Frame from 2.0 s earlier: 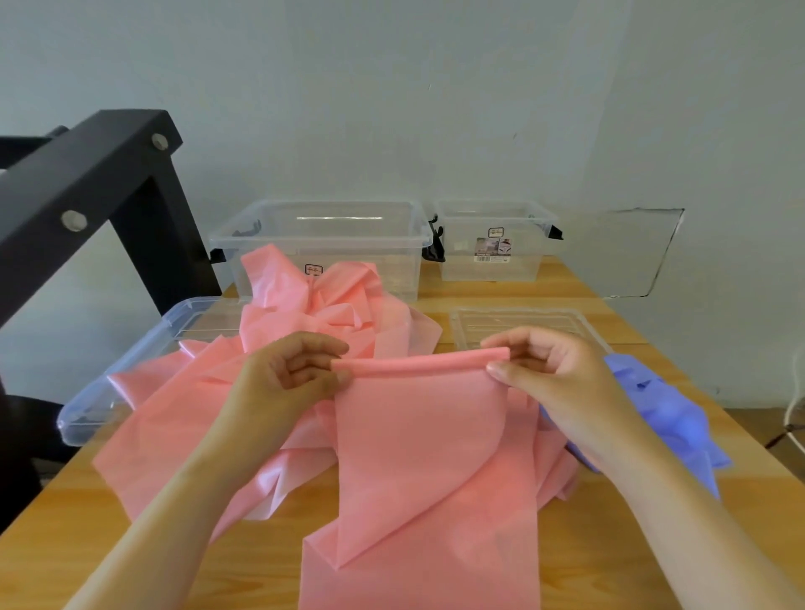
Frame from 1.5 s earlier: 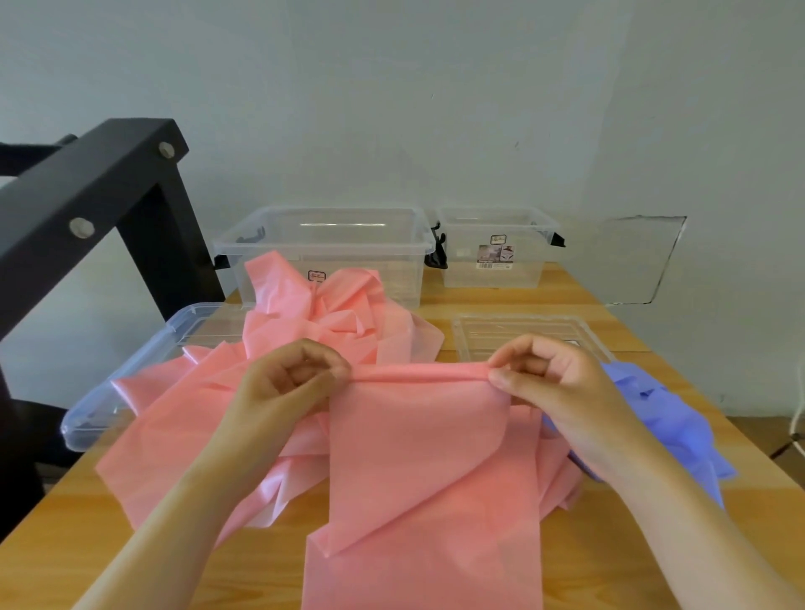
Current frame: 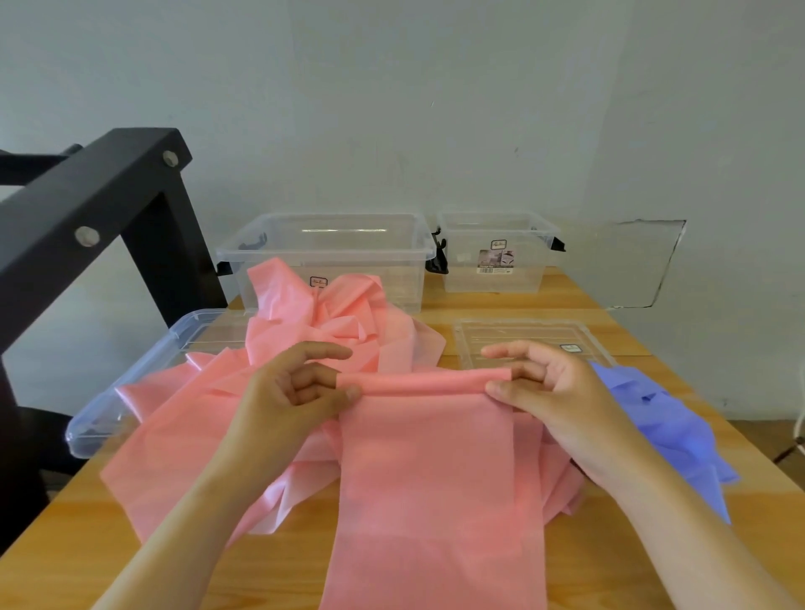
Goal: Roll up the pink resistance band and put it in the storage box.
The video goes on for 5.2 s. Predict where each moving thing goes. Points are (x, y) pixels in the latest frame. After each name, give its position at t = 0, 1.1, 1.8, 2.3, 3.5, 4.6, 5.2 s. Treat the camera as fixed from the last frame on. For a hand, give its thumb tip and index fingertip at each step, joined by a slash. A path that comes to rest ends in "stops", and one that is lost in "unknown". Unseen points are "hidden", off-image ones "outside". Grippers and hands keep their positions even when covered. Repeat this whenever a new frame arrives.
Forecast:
left hand: (357, 393)/(356, 364) (362, 399)/(362, 366) (358, 401)/(361, 373) (359, 393)/(357, 383) (361, 393)/(362, 378) (356, 390)/(367, 380) (351, 375)/(363, 379)
right hand: (484, 384)/(479, 358) (480, 391)/(475, 361) (480, 395)/(469, 367) (477, 393)/(469, 376) (476, 391)/(469, 382) (478, 391)/(468, 372) (479, 375)/(465, 376)

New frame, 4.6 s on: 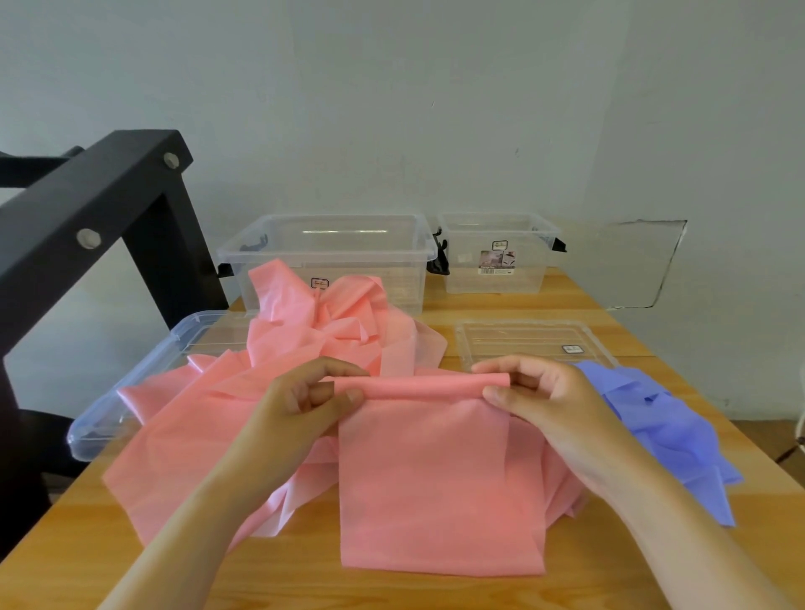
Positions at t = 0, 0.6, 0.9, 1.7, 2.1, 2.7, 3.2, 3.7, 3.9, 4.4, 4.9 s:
pink resistance band: (431, 465) (429, 463) (430, 463) (431, 461) (439, 458) (439, 452) (439, 449) (441, 442) (441, 446) (443, 443) (445, 437)
left hand: (359, 392)/(370, 382) (353, 377)/(365, 380) (349, 369)/(367, 384) (355, 390)/(362, 359) (367, 398)/(363, 391) (369, 392)/(363, 387) (376, 398)/(365, 384) (362, 390)/(370, 383) (369, 391)/(361, 390) (376, 396)/(370, 391) (373, 394)/(371, 387)
right hand: (480, 392)/(470, 374) (482, 377)/(468, 377) (482, 376)/(470, 377) (478, 393)/(469, 364) (484, 393)/(484, 377) (481, 392)/(478, 376) (481, 394)/(474, 379) (480, 389)/(472, 380) (476, 398)/(474, 393) (477, 400)/(470, 386) (484, 385)/(471, 376)

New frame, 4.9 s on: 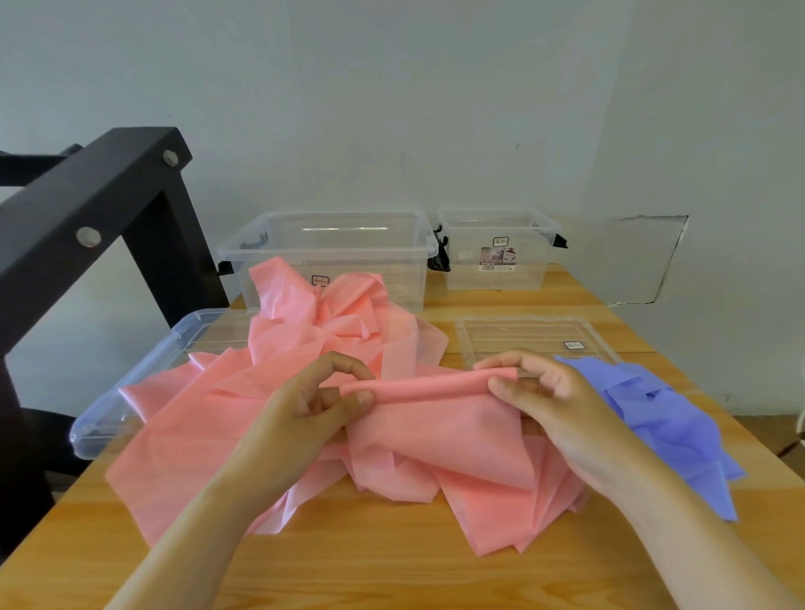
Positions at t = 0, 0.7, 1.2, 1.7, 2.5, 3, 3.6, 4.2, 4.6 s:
pink resistance band: (448, 434) (449, 430) (448, 444) (450, 443) (453, 438) (452, 431) (451, 455) stops
left hand: (375, 391)/(373, 384) (376, 388)/(377, 380) (380, 398)/(377, 376) (381, 387)/(375, 384) (384, 401)/(379, 382) (373, 381)/(381, 365) (383, 384)/(376, 389) (392, 394)/(385, 381) (394, 397)/(386, 387)
right hand: (486, 381)/(473, 373) (482, 381)/(472, 370) (481, 388)/(474, 370) (478, 401)/(480, 385) (473, 388)/(476, 378) (469, 384)/(472, 371) (478, 392)/(484, 382) (487, 389)/(475, 388) (483, 396)/(478, 382)

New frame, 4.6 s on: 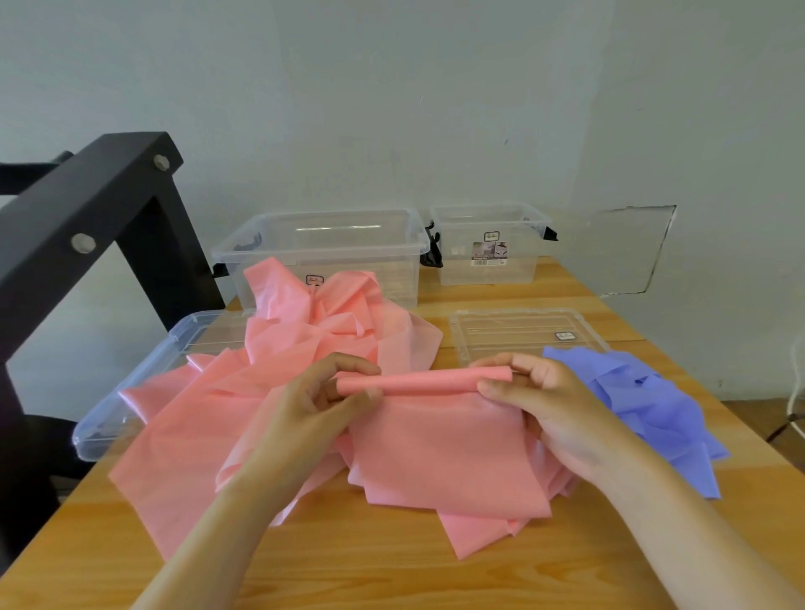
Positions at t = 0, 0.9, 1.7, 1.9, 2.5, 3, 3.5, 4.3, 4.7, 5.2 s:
pink resistance band: (445, 440) (445, 443) (449, 438) (449, 436) (451, 434) (446, 437) (451, 419) (435, 469) stops
left hand: (387, 391)/(380, 381) (380, 399)/(377, 381) (385, 389)/(378, 385) (385, 387)/(385, 385) (405, 396)/(388, 382) (391, 390)/(374, 378) (392, 340)/(390, 347) (362, 388)/(371, 372) (373, 394)/(381, 383) (362, 378)/(355, 414)
right hand: (474, 387)/(468, 374) (464, 402)/(463, 386) (459, 412)/(458, 375) (462, 395)/(466, 377) (457, 397)/(461, 371) (457, 391)/(465, 363) (483, 362)/(499, 335) (464, 406)/(461, 392) (465, 397)/(459, 388) (475, 402)/(471, 383)

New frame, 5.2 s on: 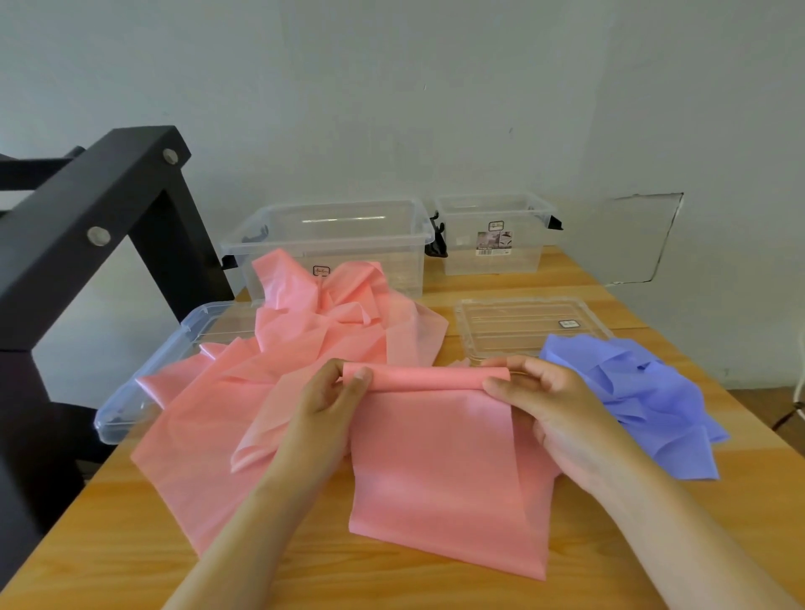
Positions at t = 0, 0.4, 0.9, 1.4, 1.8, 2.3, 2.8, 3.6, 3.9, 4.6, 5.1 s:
pink resistance band: (440, 453) (442, 444) (441, 441) (445, 440) (441, 443) (440, 438) (444, 436) (446, 437) (444, 427) (448, 424) (451, 424)
left hand: (369, 364)/(363, 398) (373, 379)/(387, 364) (367, 378)/(382, 369) (364, 364)/(362, 407) (364, 381)/(380, 403) (367, 383)/(384, 377) (376, 378)/(378, 378) (383, 387)/(379, 397) (390, 400)/(388, 390) (393, 402)/(397, 392) (394, 398)/(395, 372)
right hand: (479, 385)/(475, 367) (493, 378)/(493, 363) (493, 378)/(486, 364) (489, 377)/(485, 363) (486, 379)/(484, 372) (485, 383)/(473, 369) (490, 387)/(482, 361) (481, 391)/(486, 384) (483, 391)/(474, 370) stops

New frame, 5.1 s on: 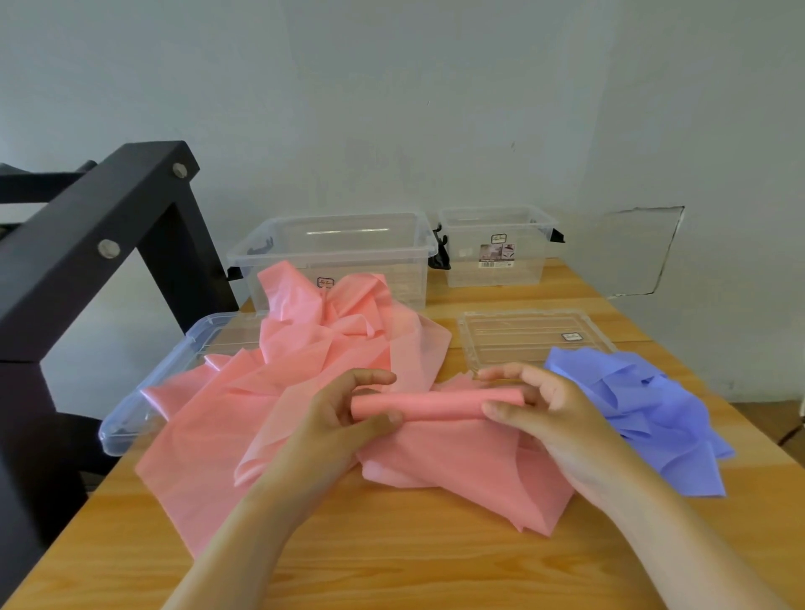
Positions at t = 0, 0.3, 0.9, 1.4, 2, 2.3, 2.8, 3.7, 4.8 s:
left hand: (399, 411)/(399, 385) (398, 404)/(400, 392) (397, 401)/(401, 392) (402, 416)/(401, 388) (398, 404)/(402, 386) (409, 414)/(401, 391) (411, 401)/(408, 394) (414, 411)/(406, 403) (403, 399)/(391, 387)
right hand: (478, 403)/(476, 382) (480, 408)/(478, 388) (473, 401)/(478, 380) (481, 411)/(480, 384) (477, 410)/(480, 388) (478, 406)/(471, 379) (472, 410)/(479, 392) (468, 410)/(473, 390) (469, 388)/(471, 381)

